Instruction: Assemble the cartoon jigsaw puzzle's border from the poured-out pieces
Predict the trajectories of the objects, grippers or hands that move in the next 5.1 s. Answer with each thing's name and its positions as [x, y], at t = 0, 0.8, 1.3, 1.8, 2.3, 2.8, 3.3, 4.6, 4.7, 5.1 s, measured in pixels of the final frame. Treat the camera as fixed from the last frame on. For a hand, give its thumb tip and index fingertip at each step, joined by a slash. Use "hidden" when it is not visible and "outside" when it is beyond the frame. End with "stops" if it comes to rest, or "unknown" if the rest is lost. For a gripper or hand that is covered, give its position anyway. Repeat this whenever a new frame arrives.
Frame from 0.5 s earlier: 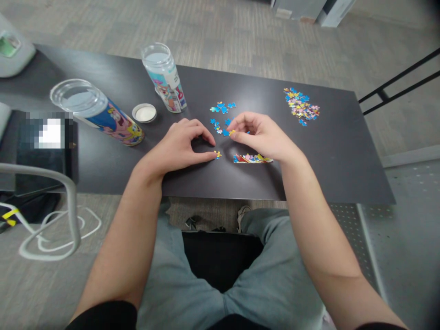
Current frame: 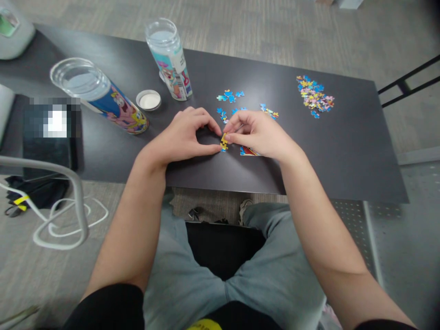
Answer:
red, yellow and blue puzzle piece: hidden hidden [273, 114] [276, 115] [257, 127] [228, 146] stops
left hand: [220, 148]/[216, 138] [220, 149]/[218, 131] [225, 140]/[217, 127] [223, 131]/[217, 127] [224, 139]/[218, 127] [223, 143]/[220, 128] [227, 145]/[220, 124] [219, 131]/[219, 125] [218, 131]/[218, 125] [219, 134]/[219, 125]
right hand: [218, 145]/[225, 136] [220, 138]/[224, 129] [280, 109]/[285, 102] [269, 124]/[275, 117] [251, 127]/[258, 118] [224, 149]/[227, 137] [262, 103]/[268, 101] [262, 120]/[268, 117] stops

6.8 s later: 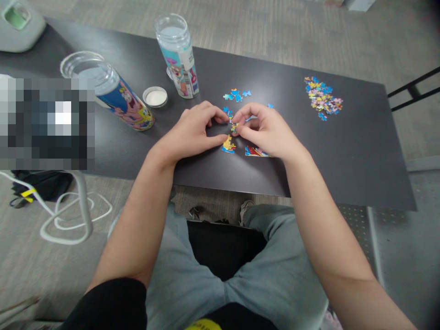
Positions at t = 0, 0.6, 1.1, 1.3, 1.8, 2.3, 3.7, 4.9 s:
right hand: [226, 133]/[231, 125] [225, 133]/[225, 126] [226, 134]/[224, 131] [226, 135]/[225, 131] [227, 129]/[227, 123] [266, 109]/[271, 107] [247, 113]/[244, 100] [267, 109]/[268, 104]

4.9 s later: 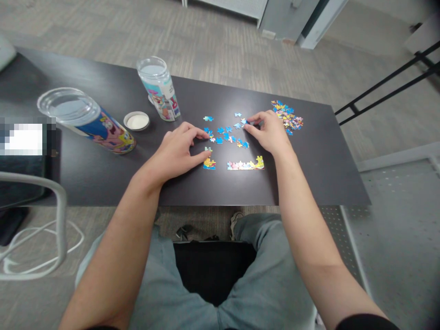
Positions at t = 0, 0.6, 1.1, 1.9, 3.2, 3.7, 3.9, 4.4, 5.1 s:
blue puzzle piece: [244, 122] [239, 128] [244, 126] [244, 129] [236, 131] [222, 152] [222, 160] [223, 167] [224, 167]
left hand: [207, 154]/[206, 142] [207, 153]/[207, 141] [208, 154]/[207, 141] [207, 154]/[207, 141] [208, 154]/[208, 141] [212, 163]/[211, 142] [214, 165]/[212, 143] [218, 167]/[216, 144] [225, 167]/[217, 141]
right hand: [245, 127]/[245, 123] [240, 128]/[242, 126] [242, 131]/[244, 127] [242, 133]/[246, 128] [236, 133]/[238, 128] [215, 157]/[226, 149] [214, 166]/[227, 157] [219, 171]/[222, 161] [222, 169]/[231, 159]

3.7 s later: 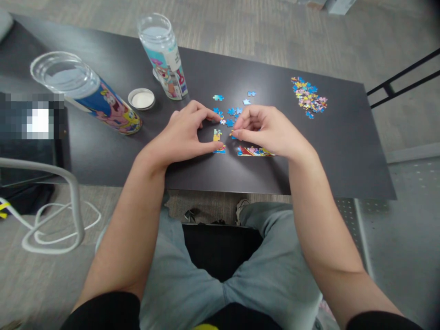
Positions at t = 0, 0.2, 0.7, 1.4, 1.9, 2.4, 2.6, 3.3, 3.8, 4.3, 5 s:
green and yellow puzzle piece: [217, 132] [217, 132] [217, 132] [217, 132] [217, 132] [217, 132] [217, 132] [221, 136] [214, 139] [211, 140] [210, 139]
blue puzzle piece: [232, 134] [232, 143] [232, 151] [234, 151] [236, 152] [235, 151] [234, 151] [229, 154] [225, 158] stops
left hand: [220, 147]/[219, 125] [222, 149]/[220, 125] [227, 152]/[225, 126] [235, 151]/[227, 123] [236, 152]/[230, 124] [237, 152]/[231, 125] [234, 152]/[230, 124] [224, 150]/[221, 128] [218, 154]/[223, 131] [222, 151]/[223, 130] [224, 148]/[223, 129]
right hand: [224, 140]/[236, 131] [224, 150]/[237, 140] [228, 156]/[232, 145] [231, 154]/[242, 143] [233, 154]/[244, 145] [233, 155]/[244, 143] [237, 141]/[250, 134] [252, 134]/[260, 124] [253, 132]/[253, 123] [247, 133]/[249, 125] [246, 138]/[251, 129]

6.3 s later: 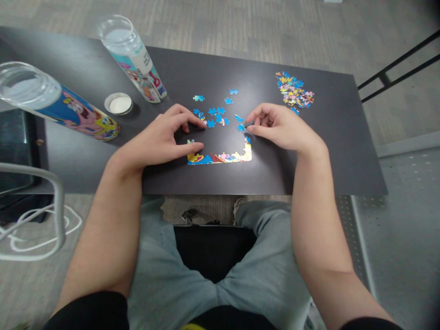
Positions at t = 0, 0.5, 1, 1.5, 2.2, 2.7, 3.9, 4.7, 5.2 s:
left hand: [204, 149]/[205, 131] [207, 162]/[207, 132] [207, 159]/[207, 131] [207, 160]/[207, 132] [208, 159]/[207, 132] [204, 146]/[201, 119] [206, 147]/[203, 125] [206, 143]/[202, 124] [201, 133]/[196, 123]
right hand: [239, 134]/[246, 127] [237, 137]/[242, 128] [244, 146]/[250, 134] [250, 156]/[247, 141] [247, 151]/[247, 137] [243, 148]/[244, 135] [245, 157]/[250, 147] [242, 152]/[251, 143] [240, 148]/[252, 140]

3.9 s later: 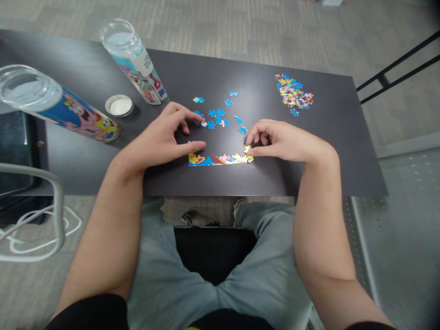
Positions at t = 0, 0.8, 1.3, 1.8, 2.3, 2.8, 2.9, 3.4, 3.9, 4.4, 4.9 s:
blue and white puzzle piece: [203, 124] [203, 124] [203, 124] [203, 124] [205, 130] [202, 128] [203, 128] [209, 134] [211, 140] stops
blue and pink puzzle piece: [224, 123] [224, 123] [224, 123] [224, 123] [224, 123] [224, 123] [224, 124] [222, 134] [215, 137] stops
left hand: [206, 149]/[203, 126] [206, 145]/[202, 126] [201, 135]/[196, 125] [195, 127]/[195, 119] [201, 134]/[208, 130] [199, 130]/[202, 124] [202, 132]/[203, 125] [207, 141]/[206, 134] stops
right hand: [244, 158]/[249, 149] [242, 153]/[251, 145] [240, 150]/[251, 142] [242, 143]/[251, 138] [234, 131]/[236, 124] [226, 130]/[225, 120] [224, 130]/[224, 119] [224, 140]/[225, 133] [217, 142]/[219, 136] [212, 139]/[219, 134] [213, 139]/[220, 131]

